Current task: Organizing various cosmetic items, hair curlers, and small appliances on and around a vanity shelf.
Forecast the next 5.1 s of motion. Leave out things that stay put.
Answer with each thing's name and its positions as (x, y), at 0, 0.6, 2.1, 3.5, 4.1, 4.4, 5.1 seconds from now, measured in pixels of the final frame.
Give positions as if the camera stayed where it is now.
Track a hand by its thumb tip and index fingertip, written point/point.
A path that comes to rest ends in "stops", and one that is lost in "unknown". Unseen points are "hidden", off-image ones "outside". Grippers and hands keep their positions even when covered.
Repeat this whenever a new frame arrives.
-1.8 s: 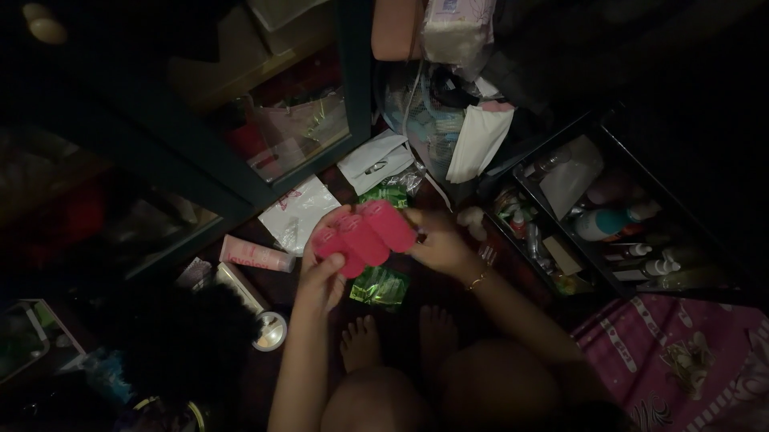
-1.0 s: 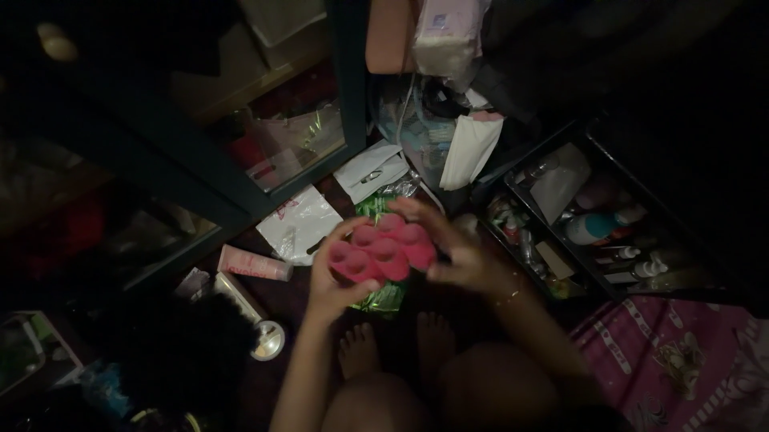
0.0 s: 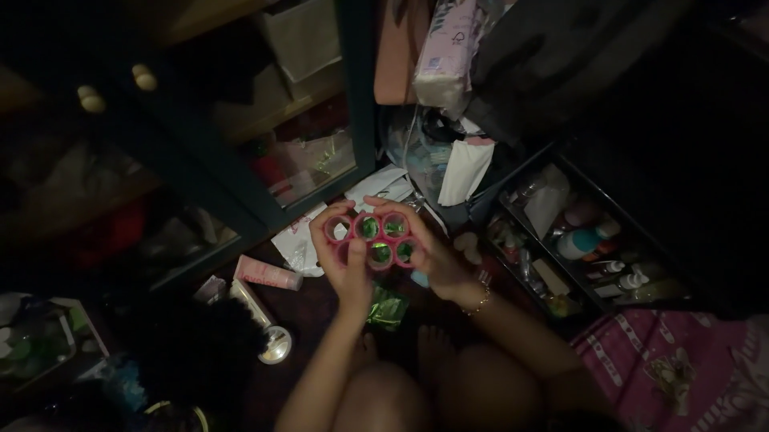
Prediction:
bunch of pink hair rollers: (373, 239) (383, 248) outside outside outside outside outside
left hand: (369, 244)/(347, 209) (381, 244)/(363, 226) outside outside outside outside outside
right hand: (401, 260)/(380, 208) (408, 236)/(399, 228) outside outside outside outside outside

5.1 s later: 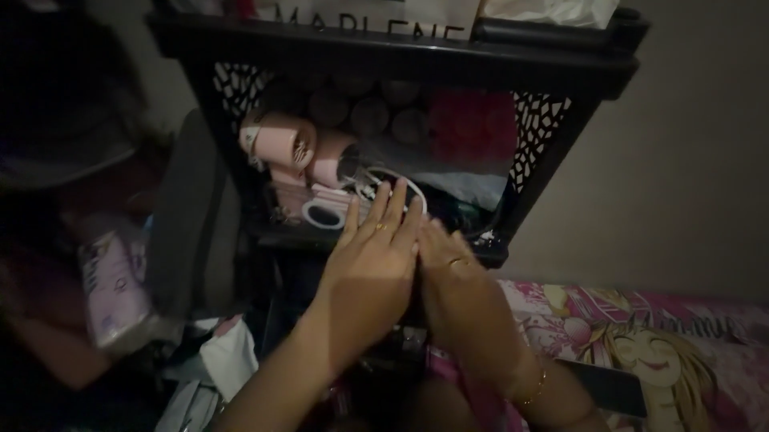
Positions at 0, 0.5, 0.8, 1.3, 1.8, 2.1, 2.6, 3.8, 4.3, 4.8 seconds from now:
fluffy beige scrunchie: hidden hidden hidden (266, 390) (266, 390) (280, 386) (251, 385) (359, 211) (345, 216) (324, 234)
left hand: (409, 254)/(412, 202) (310, 392)/(307, 369) (231, 417)/(240, 406) outside outside outside outside/(211, 413) (336, 365)/(319, 304) (332, 362)/(318, 308) (303, 373)/(296, 331)
right hand: (428, 273)/(428, 225) (335, 369)/(329, 358) (277, 399)/(276, 388) (289, 415)/(274, 401) (279, 413)/(270, 396) (298, 405)/(292, 396) (299, 398)/(290, 389) (407, 246)/(400, 231) (411, 241)/(374, 216) (386, 289)/(371, 278)

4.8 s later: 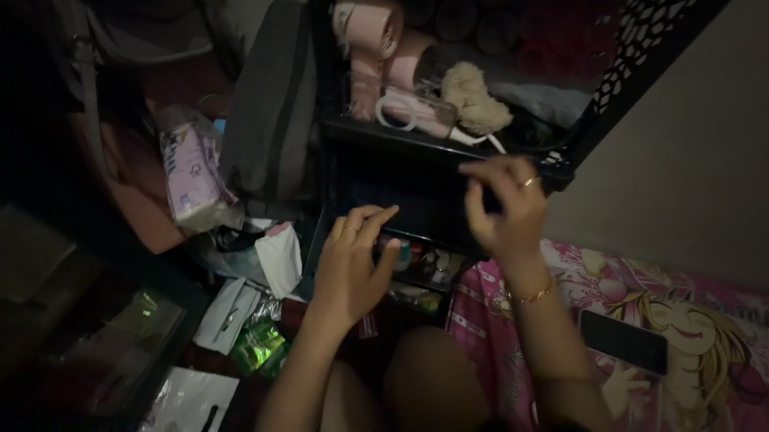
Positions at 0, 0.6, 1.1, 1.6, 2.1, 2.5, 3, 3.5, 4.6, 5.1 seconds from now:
fluffy beige scrunchie: (473, 100) (473, 100) (479, 88) (384, 179) (121, 431) outside outside outside outside outside
left hand: (397, 242)/(392, 208) (346, 289)/(342, 291) (365, 278)/(357, 255) (336, 275)/(321, 236) outside/(124, 397) outside outside outside outside outside
right hand: (480, 180)/(473, 165) (396, 256)/(398, 252) (494, 147)/(489, 123) (452, 215)/(434, 188) (244, 348)/(218, 354) outside outside outside outside (205, 416)/(203, 407)

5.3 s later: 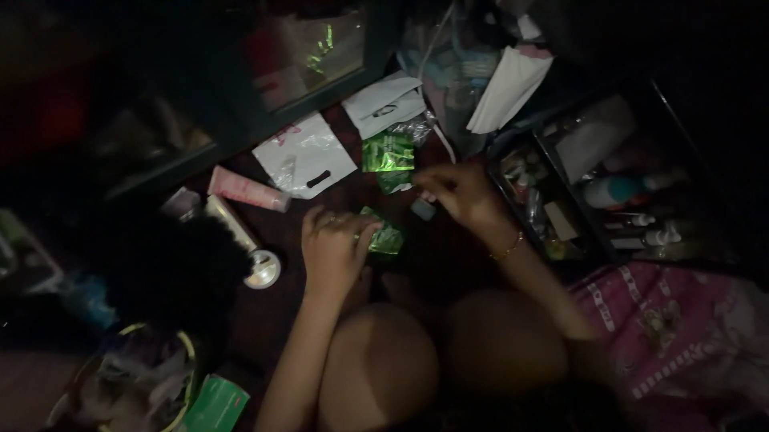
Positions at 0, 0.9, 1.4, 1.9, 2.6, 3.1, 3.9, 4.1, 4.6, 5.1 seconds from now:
thin dark cosmetic pencil: hidden hidden hidden (411, 219) (407, 224) (469, 206) (760, 166) outside hidden hidden
left hand: (366, 224)/(370, 219) (380, 240)/(388, 207) (380, 240)/(387, 213) (378, 243)/(383, 221) (414, 227)/(413, 217) (469, 216)/(459, 208) outside outside unknown
right hand: (420, 185)/(418, 180) (412, 219)/(415, 209) (407, 230)/(411, 215) (409, 214)/(411, 212) (415, 229)/(413, 219) (482, 208)/(482, 193) (748, 171)/(764, 141) outside unknown

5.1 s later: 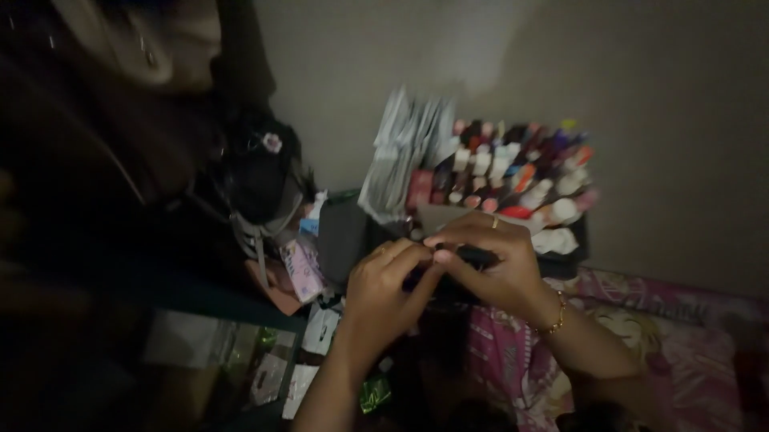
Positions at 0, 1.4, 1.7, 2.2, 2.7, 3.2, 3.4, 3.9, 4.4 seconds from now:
thin dark cosmetic pencil: (435, 248) (486, 192) (489, 196) (482, 198) (487, 203) (534, 208) (532, 216) (523, 224) (518, 224)
left hand: (441, 264)/(432, 258) (471, 200)/(472, 196) (479, 198)/(472, 196) (473, 198)/(471, 194) (469, 198)/(471, 194) (495, 212)/(492, 208) (506, 222)/(509, 210) (501, 218)/(503, 214) (505, 216)/(499, 214)
right hand: (439, 255)/(436, 240) (501, 197)/(505, 185) (503, 204)/(503, 197) (492, 208)/(488, 200) (495, 207)/(487, 198) (541, 212)/(543, 202) (540, 220)/(540, 213) (530, 228)/(529, 221) (525, 230)/(523, 224)

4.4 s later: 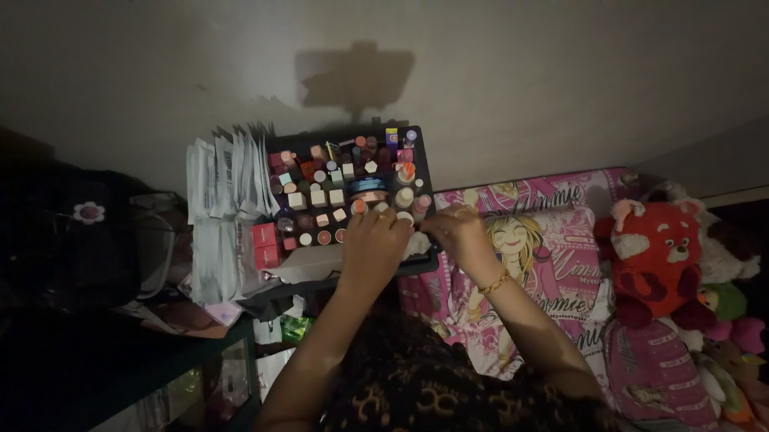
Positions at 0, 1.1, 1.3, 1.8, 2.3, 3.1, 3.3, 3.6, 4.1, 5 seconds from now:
left hand: (408, 230)/(402, 229) (299, 307)/(285, 312) (236, 378)/(219, 379) outside outside outside outside outside outside outside
right hand: (428, 229)/(426, 224) (335, 313)/(335, 304) (301, 338)/(296, 335) outside outside outside outside outside outside outside

